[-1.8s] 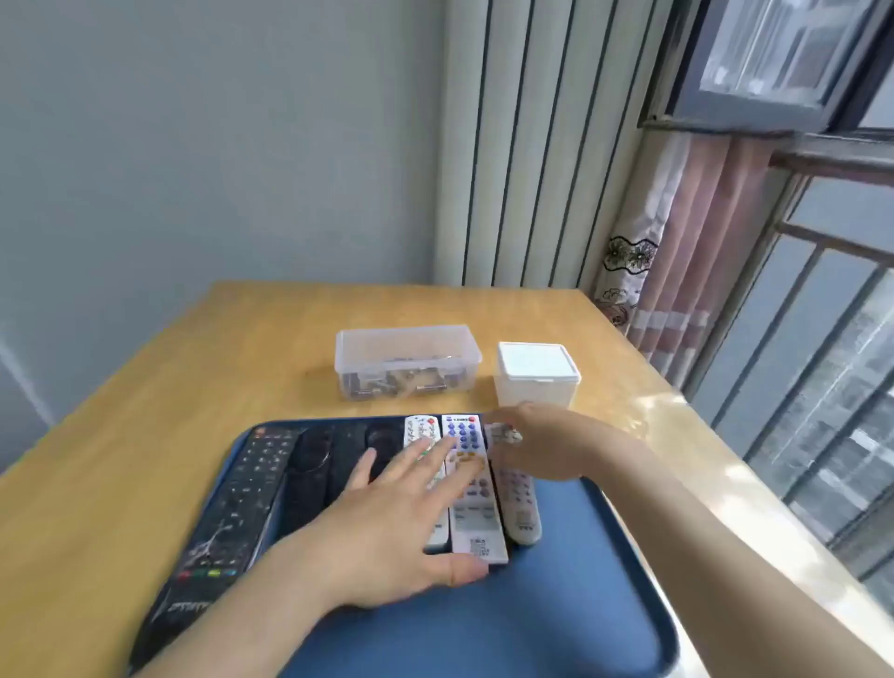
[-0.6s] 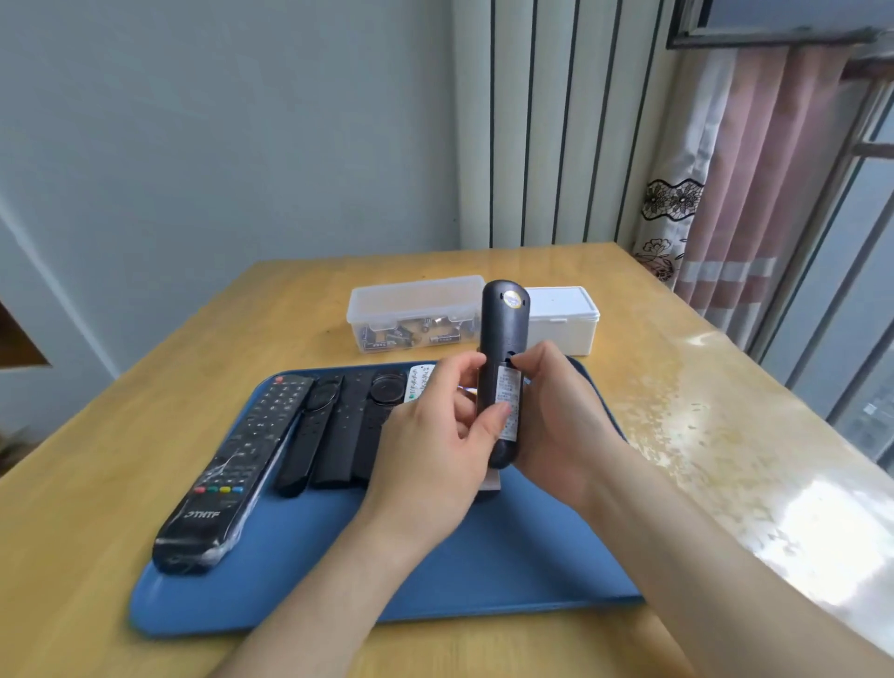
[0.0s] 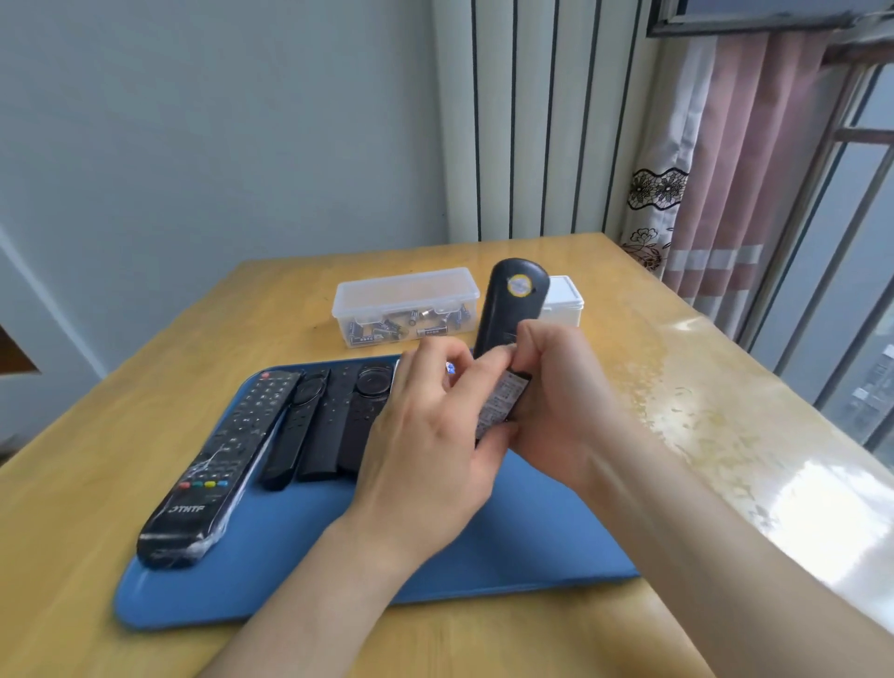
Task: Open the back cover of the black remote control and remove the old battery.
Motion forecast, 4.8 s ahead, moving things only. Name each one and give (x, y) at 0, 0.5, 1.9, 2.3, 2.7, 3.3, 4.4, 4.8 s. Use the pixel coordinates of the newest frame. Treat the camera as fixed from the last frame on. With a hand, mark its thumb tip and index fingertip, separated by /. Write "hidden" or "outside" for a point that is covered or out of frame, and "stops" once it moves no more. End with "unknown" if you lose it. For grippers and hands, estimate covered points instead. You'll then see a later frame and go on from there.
gray remote with black back: (501, 347) (550, 344) (505, 329) (480, 342) (508, 391) (512, 390) (515, 397) (513, 321)
black battery cover with label: (500, 400) (528, 474) (563, 515) stops
red battery: hidden (544, 370) (503, 349) (507, 345) (511, 341) (520, 356) (455, 378) hidden
red battery: hidden (556, 375) (516, 345) (520, 345) (524, 345) (533, 357) (526, 368) (548, 320)
left hand: (506, 424)/(502, 342) (555, 463)/(562, 401) (503, 354)/(503, 331) (507, 350)/(506, 317) (523, 352)/(546, 337) (538, 370)/(545, 343) (450, 365)/(469, 345) (477, 342)/(473, 344)
right hand: (506, 369)/(498, 377) (548, 337)/(519, 334) (513, 374)/(478, 320) (502, 333)/(496, 310) (511, 325)/(480, 312) (520, 334)/(490, 332) (509, 354)/(484, 337) (542, 311)/(540, 296)

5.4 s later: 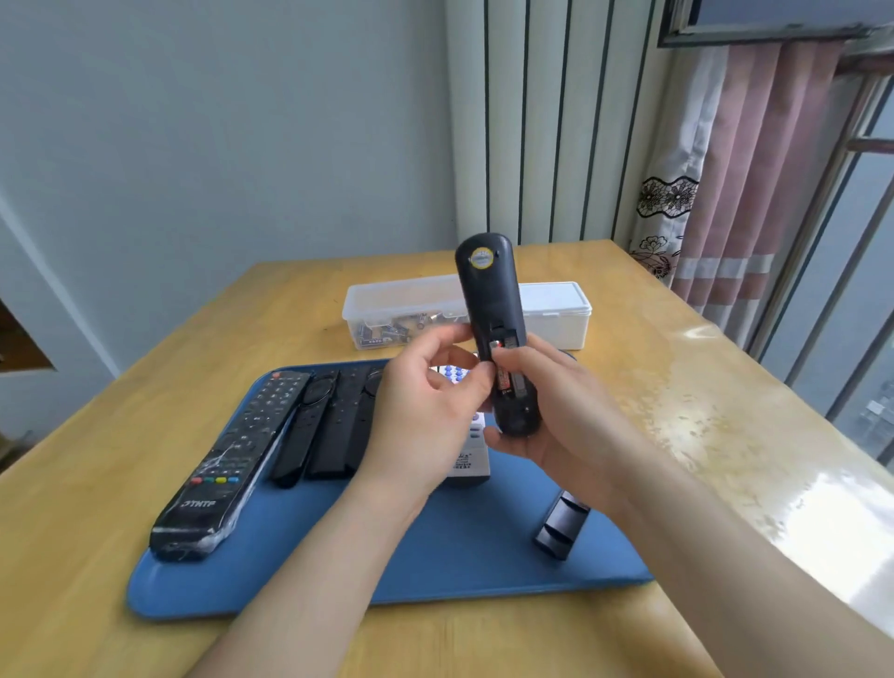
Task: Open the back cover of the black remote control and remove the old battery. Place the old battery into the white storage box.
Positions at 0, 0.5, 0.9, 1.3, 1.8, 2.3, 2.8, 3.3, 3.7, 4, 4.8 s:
gray remote with black back: (500, 334) (525, 335) (499, 334) (535, 401) (536, 445) stops
red battery: hidden hidden hidden hidden hidden hidden hidden hidden (616, 316) (602, 299) hidden
red battery: (503, 373) (498, 364) (493, 356) (463, 394) hidden hidden hidden hidden (627, 310) (615, 303) hidden
small white lidded box: (555, 316) (555, 316) (555, 316) (555, 316) (555, 316) (567, 291) (563, 298) (545, 292) (547, 300) (546, 302) (532, 296)
left hand: (494, 360)/(493, 322) (520, 386)/(526, 320) (503, 360)/(504, 367) (469, 341)/(482, 381) (579, 250)/(560, 318) (552, 301)/(554, 280) (547, 289)/(527, 302) (541, 273)/(530, 241) (561, 320)/(519, 333) (546, 307)/(538, 266) (512, 287)/(524, 292)
right hand: (486, 355)/(463, 347) (515, 364)/(505, 369) (490, 344)/(467, 353) (540, 392)/(546, 400) (539, 299)/(513, 310) (603, 296)/(596, 290) (559, 320)/(571, 314) (558, 333)/(573, 311) (607, 297)/(592, 272) (610, 290)/(604, 268) (584, 286)/(556, 279)

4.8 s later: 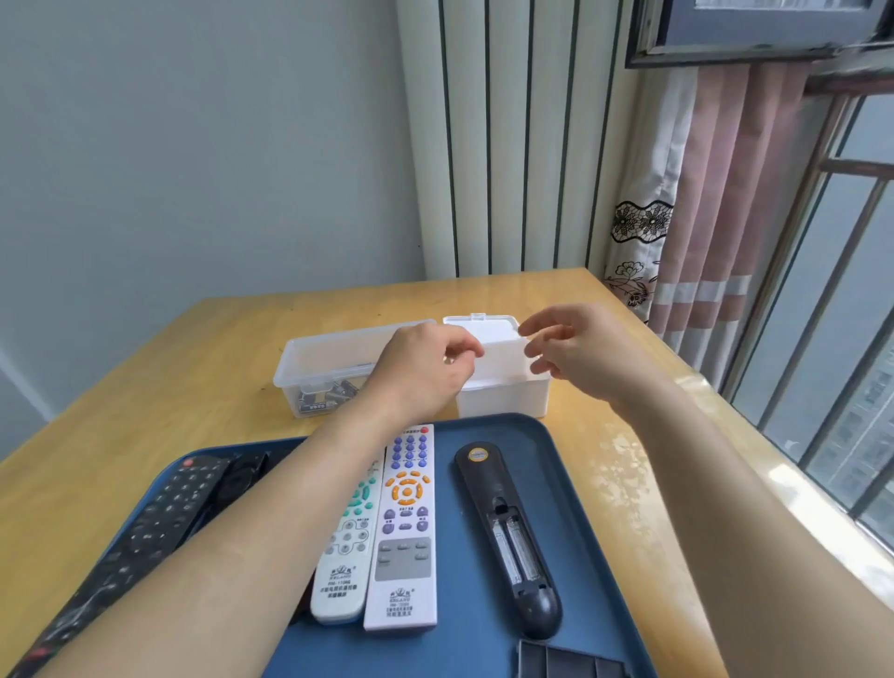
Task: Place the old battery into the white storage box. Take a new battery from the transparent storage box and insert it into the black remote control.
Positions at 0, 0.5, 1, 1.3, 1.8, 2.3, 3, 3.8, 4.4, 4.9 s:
transparent lidded battery box: (345, 369) (345, 369) (345, 369) (354, 371) (322, 386) (327, 381) (315, 391) stops
black and gold battery: hidden hidden hidden hidden hidden hidden hidden hidden (359, 358) (349, 380)
left hand: (467, 349)/(483, 353) (489, 554)/(475, 540) (340, 399)/(343, 373) (327, 393)/(318, 371) (285, 333)/(285, 317) (260, 291)/(253, 278) (360, 407)/(359, 399) (339, 397)/(335, 399) (339, 316)/(339, 328) (311, 336)/(315, 339)
right hand: (552, 345)/(519, 339) (466, 532)/(515, 521) (415, 376)/(410, 355) (424, 368)/(406, 346) (389, 391)/(381, 290) (365, 364)/(383, 374) (369, 372)/(362, 379) (370, 377)/(368, 385) (342, 344)/(342, 343) (330, 353)/(330, 353)

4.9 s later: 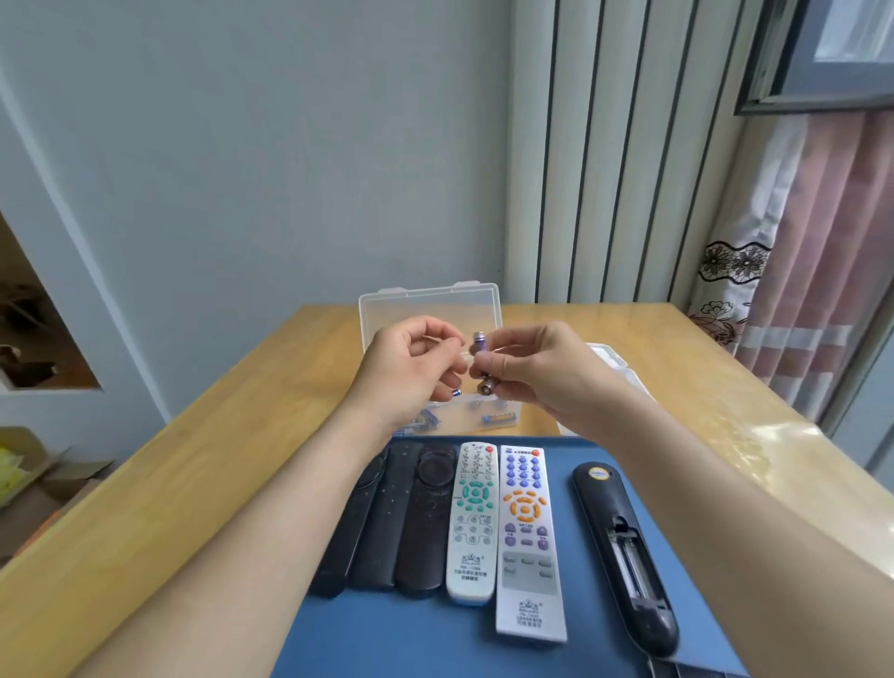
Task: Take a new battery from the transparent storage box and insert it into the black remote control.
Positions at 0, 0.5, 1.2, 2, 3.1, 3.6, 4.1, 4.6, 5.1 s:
gray remote with black back: (624, 551) (624, 551) (624, 551) (624, 551) (624, 551) (622, 469) (587, 476) (578, 471) (614, 453)
blue battery: (479, 343) (474, 360) hidden hidden hidden hidden hidden hidden hidden
black and gold battery: (487, 384) hidden hidden (465, 360) (450, 429) (504, 430) (543, 474) (577, 502) (620, 500)
left hand: (458, 343)/(461, 346) (404, 410)/(422, 411) (393, 402)/(414, 402) (430, 395)/(421, 397) (444, 431)/(452, 420) (491, 439)/(499, 421) (557, 494)/(557, 434) (575, 475)/(603, 438) (614, 518)/(624, 486)
right hand: (474, 359)/(471, 359) (472, 355)/(476, 361) (467, 400)/(465, 406) (472, 369)/(441, 338) (573, 465)/(606, 466) (573, 449)/(584, 442) (541, 457)/(549, 440) (602, 403)/(553, 431) (646, 406)/(592, 418)

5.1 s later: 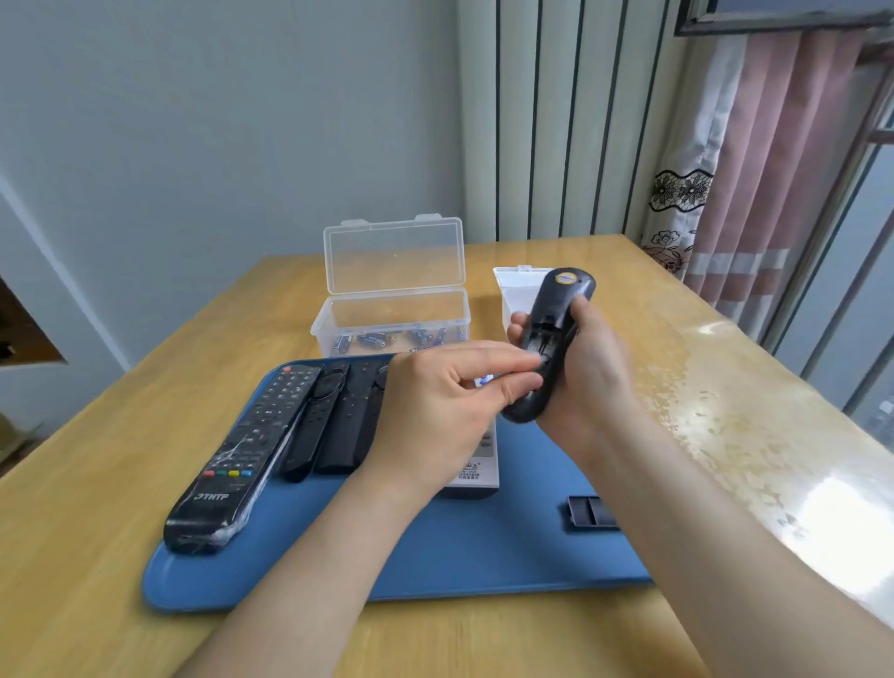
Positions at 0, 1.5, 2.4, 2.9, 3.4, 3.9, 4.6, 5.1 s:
gray remote with black back: (546, 345) (536, 335) (510, 339) (497, 332) (478, 325) (500, 318) (563, 341) (571, 335)
black battery cover with label: (599, 513) (599, 513) (599, 513) (599, 513) (599, 513) (599, 513) (551, 407) (525, 367)
black and gold battery: (535, 361) (545, 360) (523, 355) (510, 340) (492, 352) (512, 345) (580, 359) (581, 339)
black and gold battery: hidden hidden (462, 342) (454, 326) (476, 352) (498, 345) (566, 360) (568, 339)
left hand: (531, 377)/(536, 347) (475, 386)/(482, 334) (465, 335)/(484, 312) (438, 310)/(461, 313) (473, 324)/(472, 309) (480, 349)/(489, 315) (540, 385)/(535, 412) (526, 382)/(538, 345)
right hand: (566, 293)/(521, 308) (534, 335)/(514, 329) (477, 347)/(475, 332) (467, 334)/(466, 320) (505, 281)/(453, 318) (492, 333)/(474, 317) (558, 326)/(540, 326) (533, 334)/(539, 321)

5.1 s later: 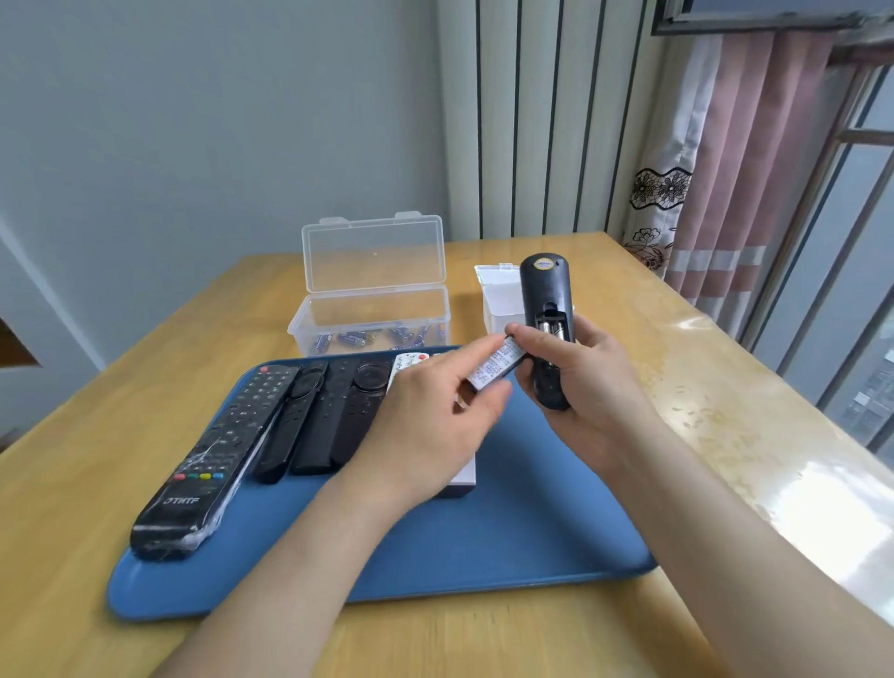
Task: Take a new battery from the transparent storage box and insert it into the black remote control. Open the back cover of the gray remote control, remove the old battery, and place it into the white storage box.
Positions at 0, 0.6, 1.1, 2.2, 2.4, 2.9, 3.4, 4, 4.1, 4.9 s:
gray remote with black back: (549, 331) (535, 333) (510, 336) (483, 346) (481, 347) (496, 340) (508, 343) (553, 403) (562, 396) (565, 393)
black battery cover with label: (496, 363) (468, 346) (446, 331) (486, 373) (485, 374) (500, 370) hidden hidden hidden hidden
black and gold battery: (557, 335) (545, 340) (527, 360) hidden hidden hidden hidden hidden hidden hidden
black and gold battery: (545, 335) (531, 340) (514, 361) hidden hidden hidden hidden hidden hidden hidden
white remote with orange and blue buttons: (460, 454) (460, 454) (460, 454) (460, 454) (460, 454) (460, 454) (460, 454) (460, 454) (460, 454) (449, 434)
left hand: (501, 379)/(514, 342) (449, 337)/(463, 311) (442, 335)/(423, 319) (489, 348)/(488, 315) (489, 348)/(479, 314) (494, 353)/(486, 318) (519, 379)/(504, 342) (497, 425)/(491, 401) (496, 422)/(484, 408) (444, 391)/(466, 380)
right hand: (509, 331)/(516, 318) (493, 345)/(503, 318) (488, 323)/(474, 326) (513, 303)/(453, 327) (508, 312)/(458, 334) (504, 324)/(466, 332) (485, 345)/(504, 307) (534, 385)/(562, 383) (564, 370)/(568, 365) (453, 411)/(452, 433)

